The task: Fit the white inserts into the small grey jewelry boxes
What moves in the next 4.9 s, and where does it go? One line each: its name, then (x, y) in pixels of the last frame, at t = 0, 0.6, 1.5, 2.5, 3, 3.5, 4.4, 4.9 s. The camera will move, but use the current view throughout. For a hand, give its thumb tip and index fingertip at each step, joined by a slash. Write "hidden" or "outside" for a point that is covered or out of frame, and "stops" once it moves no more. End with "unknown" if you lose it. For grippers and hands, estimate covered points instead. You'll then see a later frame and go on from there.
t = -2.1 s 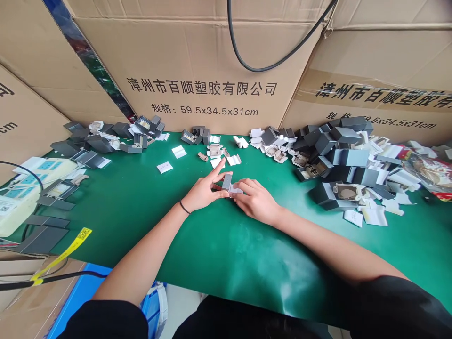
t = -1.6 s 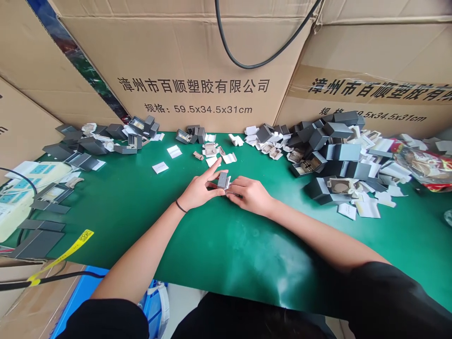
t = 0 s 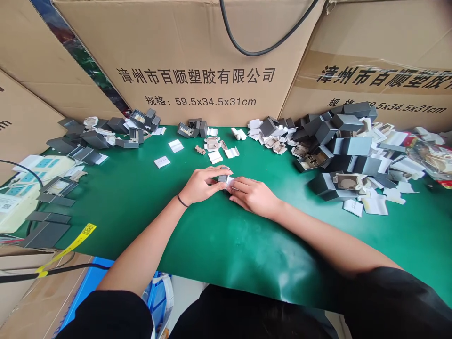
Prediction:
small grey jewelry box: (220, 179) (219, 177) (226, 173) (236, 164) (242, 179) (236, 168) hidden hidden
white paper insert: (230, 185) (229, 186) (236, 177) hidden hidden hidden hidden hidden
folded white insert: (232, 153) (232, 153) (232, 153) (232, 153) (232, 153) (232, 153) (232, 153) (225, 163)
left hand: (227, 185)/(231, 173) (228, 177)/(231, 167) (226, 176)/(227, 164) (233, 178)/(227, 156) (233, 187)/(242, 174) (233, 179)/(232, 163) (299, 123)/(294, 102) (225, 166)/(231, 166)
right hand: (231, 198)/(228, 192) (234, 186)/(223, 182) (239, 175)/(238, 170) (243, 169)/(246, 166) (235, 182)/(235, 182) (234, 177)/(235, 165) (351, 93)/(344, 79) (244, 158)/(237, 158)

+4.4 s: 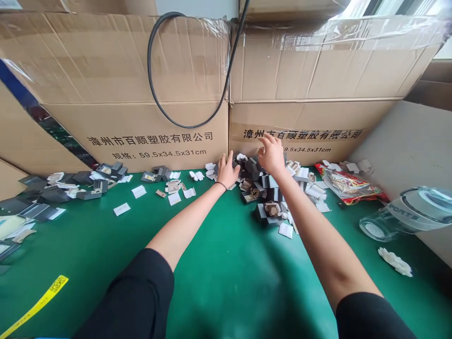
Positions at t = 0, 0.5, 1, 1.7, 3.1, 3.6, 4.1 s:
folded white insert: (189, 193) (184, 206) hidden hidden hidden hidden hidden
bunch of grey boxes and white inserts: (58, 187) (58, 187) (58, 187) hidden (117, 201) stops
left hand: (237, 168)/(232, 154) (179, 210)/(185, 209) (88, 202)/(96, 196) unknown
right hand: (260, 150)/(255, 141) (199, 199)/(195, 200) (168, 215)/(161, 212) (165, 214)/(163, 214) (167, 213)/(163, 214) stops

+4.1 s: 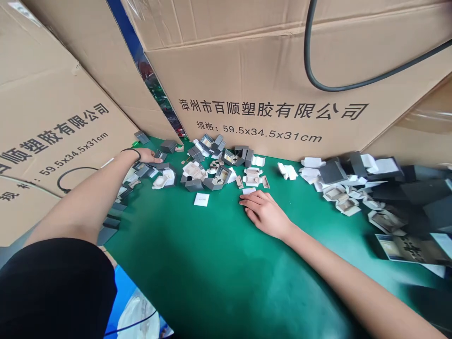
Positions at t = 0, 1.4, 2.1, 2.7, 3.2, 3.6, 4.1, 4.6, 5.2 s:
small grey jewelry box: (221, 177) (221, 177) (276, 200) (282, 206) (284, 210) (288, 216) (288, 218) stops
flat white card: (249, 191) (249, 191) (296, 210) (310, 214) (311, 215) (312, 214) (290, 221) (288, 217) (287, 218)
left hand: (169, 158)/(158, 158) (228, 195)/(224, 178) (279, 221)/(274, 210) (289, 225)/(281, 189) (288, 230)/(284, 192) (288, 236)/(292, 198) (289, 238)/(293, 198) (290, 241)/(298, 202) (288, 239)/(298, 203)
right hand: (249, 210)/(240, 207) (293, 220)/(286, 215) (305, 210)/(304, 206) (324, 209)/(314, 206) (330, 209)/(324, 195) (317, 212)/(314, 211) (300, 221)/(294, 216) (296, 217)/(295, 215) (292, 218)/(291, 210)

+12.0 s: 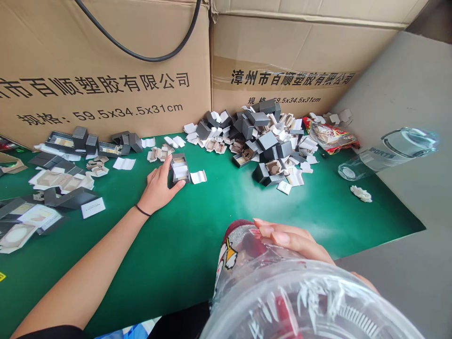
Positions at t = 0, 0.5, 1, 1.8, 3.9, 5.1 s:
plastic drink cup with red straw: (282, 292) (282, 292) (282, 292) (278, 299) (451, 191) (451, 191)
crumpled white tissue: (361, 193) (361, 193) (361, 193) (361, 193) (361, 193) (271, 260)

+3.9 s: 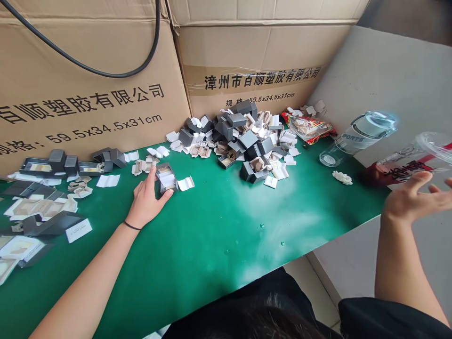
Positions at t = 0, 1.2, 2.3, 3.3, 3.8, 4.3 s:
small grey jewelry box: (166, 179) (167, 180) (172, 184) (167, 188) stops
flat white card: (168, 182) (168, 182) (168, 182) (173, 189) (179, 190) (173, 194)
crumpled white tissue: (343, 177) (252, 245) (353, 188) (323, 182) (323, 182) hidden
left hand: (172, 190)/(153, 166) (175, 191)/(155, 166) (176, 197)/(163, 170) (175, 200)/(162, 174) (178, 203)/(168, 178) (175, 202)/(164, 177)
right hand: (407, 176)/outside (264, 245)/(259, 245) (351, 178)/(348, 182) (173, 186)/(173, 184) (174, 189)/(174, 185) (179, 185)/(177, 186)

